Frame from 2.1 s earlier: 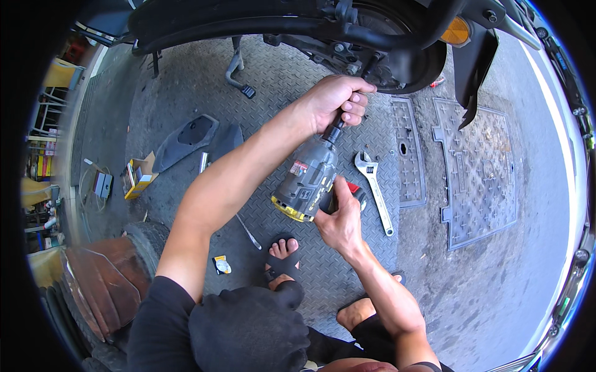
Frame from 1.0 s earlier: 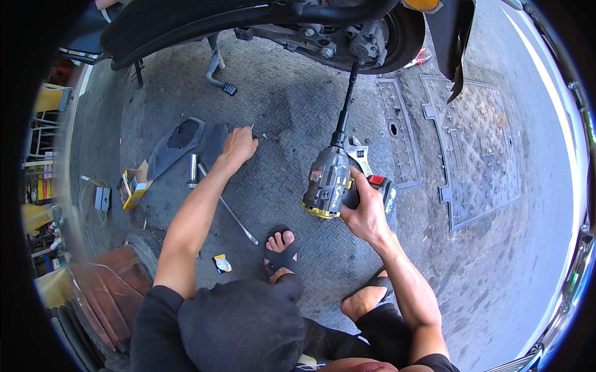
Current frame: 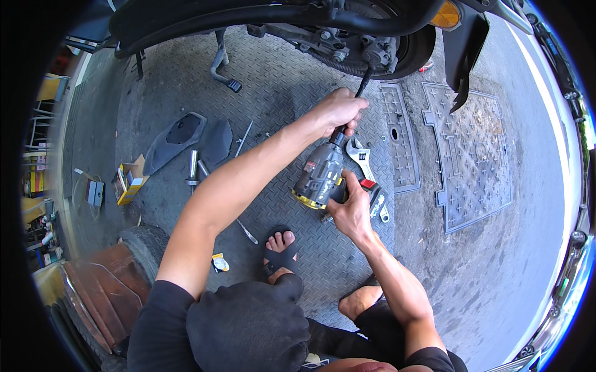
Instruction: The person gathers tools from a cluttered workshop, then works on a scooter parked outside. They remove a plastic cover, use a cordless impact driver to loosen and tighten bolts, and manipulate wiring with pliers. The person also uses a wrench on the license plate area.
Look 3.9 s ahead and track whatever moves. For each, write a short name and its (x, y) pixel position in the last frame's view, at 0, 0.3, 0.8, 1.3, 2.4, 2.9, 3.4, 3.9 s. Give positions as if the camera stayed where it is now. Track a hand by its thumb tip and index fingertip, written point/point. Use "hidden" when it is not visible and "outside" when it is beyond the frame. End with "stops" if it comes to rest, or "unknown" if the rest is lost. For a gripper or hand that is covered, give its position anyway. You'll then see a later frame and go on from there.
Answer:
grey and yellow cordless impact driver: (320, 174) (318, 178) (326, 214) (340, 220) (338, 231) (313, 242) (315, 256) (330, 275)
long black socket extension: (353, 104) (361, 106) (345, 148) (336, 163) (318, 171) (289, 190) (268, 172) (270, 190)
left hand: (368, 103)/(361, 108) (365, 64)/(370, 75) (340, 90)/(340, 94) (252, 150)/(249, 145) (320, 187)/(323, 194) (297, 189)/(298, 204) (283, 178)/(286, 193) (272, 195)/(263, 200)
right hand: (326, 200)/(339, 169) (327, 202)/(338, 172) (342, 237)/(348, 197) (361, 237)/(359, 205) (361, 234)/(353, 211) (341, 236)/(328, 223) (337, 251)/(325, 234) (387, 42)/(392, 70)

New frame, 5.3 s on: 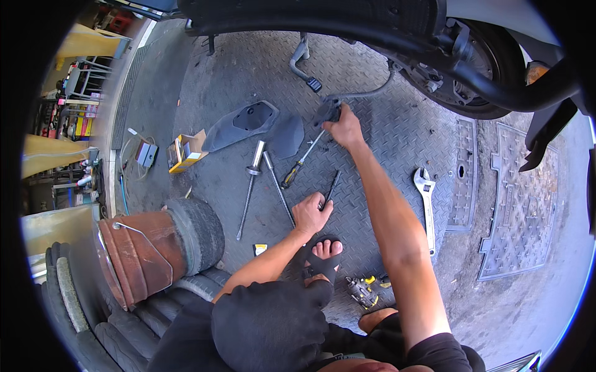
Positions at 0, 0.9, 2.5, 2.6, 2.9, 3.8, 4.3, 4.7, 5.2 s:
grey and yellow cordless impact driver: (363, 293) (359, 292) (411, 141) (409, 137) (404, 125) (401, 119) (401, 119) (400, 120) (400, 124)
short chrome socket: hidden (358, 182) (422, 99) (421, 95) (423, 86) stops
grey brake caliper with hose: (329, 112) (344, 107) stops
left hand: (331, 201)/(322, 204) (355, 173)/(357, 177) outside outside outside outside unknown
right hand: (322, 125)/(339, 107) (372, 286)/(372, 274) (409, 157)/(427, 141) (408, 153)/(426, 137) (399, 138)/(420, 128) (382, 125)/(406, 125) (383, 123)/(406, 126) (383, 123)/(407, 125) (383, 128)/(413, 121)

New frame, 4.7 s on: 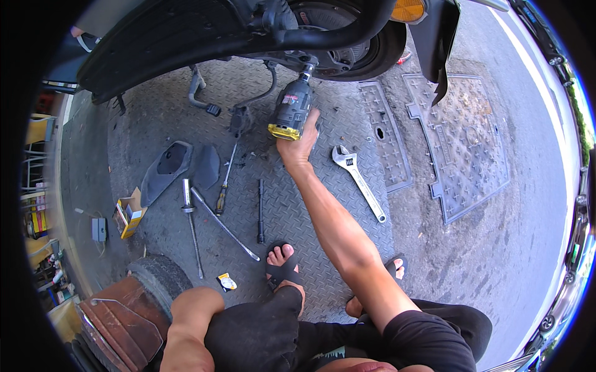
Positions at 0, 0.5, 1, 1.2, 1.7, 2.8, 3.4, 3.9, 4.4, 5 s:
grey and yellow cordless impact driver: (292, 110) (293, 113) (284, 151) (295, 171) (313, 193) (295, 234) stops
short chrome socket: (307, 70) (307, 71) (288, 105) (298, 121) (312, 146) (295, 204) stops
right hand: (282, 120)/(304, 112) (283, 124)/(309, 106) (283, 159)/(306, 133) (294, 174)/(314, 149) (318, 198)/(332, 172) (317, 240)/(317, 221) (317, 236)/(316, 223) stops

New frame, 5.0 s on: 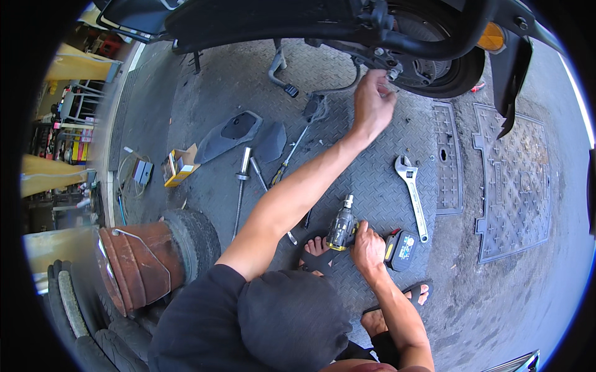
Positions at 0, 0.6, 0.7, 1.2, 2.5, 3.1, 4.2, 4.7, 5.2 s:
grey and yellow cordless impact driver: (342, 229) (386, 282) (398, 289) (444, 308) (561, 163) (527, 32) (441, 11) stops
long black socket extension: (308, 217) (308, 217) (303, 197) (293, 169) (556, 112) (482, 8) (454, 21) stops
short chrome socket: (348, 200) (387, 251) (399, 259) (455, 280) (553, 143) (468, 18) (433, 31) stops
black and yellow screwdriver: (286, 162) (286, 162) (286, 162) (293, 161) (555, 105) (487, 3) (450, 28) (467, 24) (464, 32)
red-handled pliers: (478, 86) (478, 86) (478, 86) (478, 86) (478, 86) (478, 86) (471, 85) (467, 84) (434, 34)
left hand: (394, 95)/(387, 79) (317, 199)/(307, 193) (316, 198)/(306, 192) (286, 171)/(273, 167) (542, 125)/(537, 138) (469, 13)/(471, 20) (467, 92)/(464, 101) (460, 83)/(462, 102) (431, 50)/(427, 54)
right hand: (361, 240)/(364, 228) (406, 293)/(409, 276) (416, 302)/(420, 285) (452, 322)/(460, 311) (563, 180)/(561, 160) (525, 41)/(518, 27) (451, 48)/(442, 39) (460, 39)/(454, 40) (462, 41)/(464, 49)

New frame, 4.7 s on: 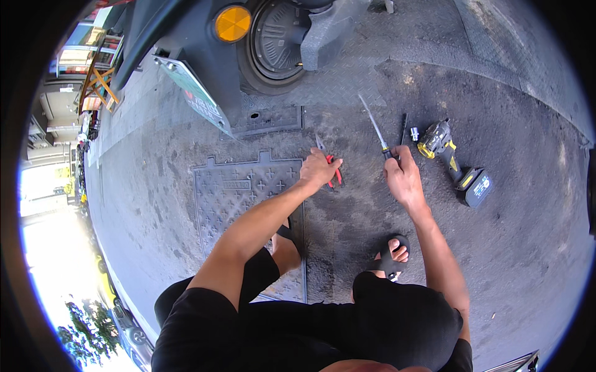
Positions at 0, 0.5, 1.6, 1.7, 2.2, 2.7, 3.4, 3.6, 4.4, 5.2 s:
grey and yellow cordless impact driver: (435, 139) (435, 139) (435, 139) (435, 139) (435, 139) (435, 139) (435, 139) (435, 139) (461, 190) (421, 180)
long black socket extension: (402, 138) (402, 138) (402, 138) (402, 138) (402, 138) (402, 138) (402, 138) (402, 138) (396, 129) (366, 113)
black and yellow screwdriver: (386, 149) (346, 125) (367, 116) (367, 115) (333, 128) (335, 121) (405, 145) (437, 110) (451, 90) (451, 90)
red-handled pliers: (329, 160) (396, 122) stops
small grey plastic cap: (331, 43) (331, 43) (331, 43) (331, 43) (331, 43) (331, 43) (415, 85) (439, 72) stops
left hand: (342, 161)/(318, 158) (344, 95)/(346, 96) (329, 77)/(314, 68) (328, 76)/(315, 68) (324, 78)/(317, 69) (331, 76)/(330, 78) (403, 84)/(401, 87) (411, 80)/(406, 86) (397, 126)/(398, 130) (376, 106)/(373, 112)
right hand: (390, 160)/(394, 156) (352, 131)/(350, 141) (370, 126)/(374, 116) (371, 123)/(375, 114) (327, 134)/(325, 136) (328, 127)/(331, 127) (396, 154)/(401, 152) (438, 133)/(451, 124) (437, 195)/(445, 191) (390, 185)/(395, 184)

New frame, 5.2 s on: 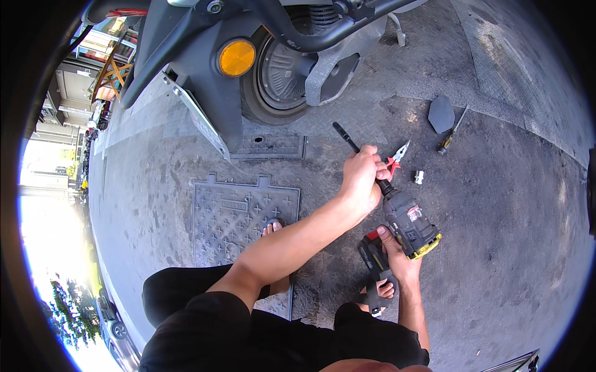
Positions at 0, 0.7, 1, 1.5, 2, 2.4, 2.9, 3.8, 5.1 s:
grey and yellow cordless impact driver: (411, 224) (439, 136) (445, 139) (449, 145) (477, 194) (491, 234) (483, 241) (483, 240) (452, 163)
long black socket extension: (362, 156) (376, 94) (376, 92) (379, 94) (440, 127) (481, 183) (479, 191) (480, 191) (401, 104)
large grey plastic swingarm cover: (337, 70) (337, 70) (337, 70) (337, 70) (337, 70) (348, 63) (422, 89) (441, 94) (441, 94)
small silver bolt: hidden hidden hidden hidden (373, 120) (373, 120) (382, 123) (393, 127) hidden
left hand: (375, 146)/(372, 152) (384, 74)/(384, 81) (379, 71)/(381, 78) (345, 71)/(357, 83) (313, 78)/(325, 85) (344, 88)/(338, 82) (411, 110)/(405, 105) (394, 129)/(391, 125) (336, 64)/(343, 72)
right hand: (380, 225)/(386, 224) (424, 146)/(416, 153) (416, 150)/(417, 154) (422, 153)/(419, 158) (460, 194)/(449, 193) (479, 226)/(472, 226) (474, 235)/(467, 234) (472, 234)/(465, 233) (425, 170)/(417, 169)

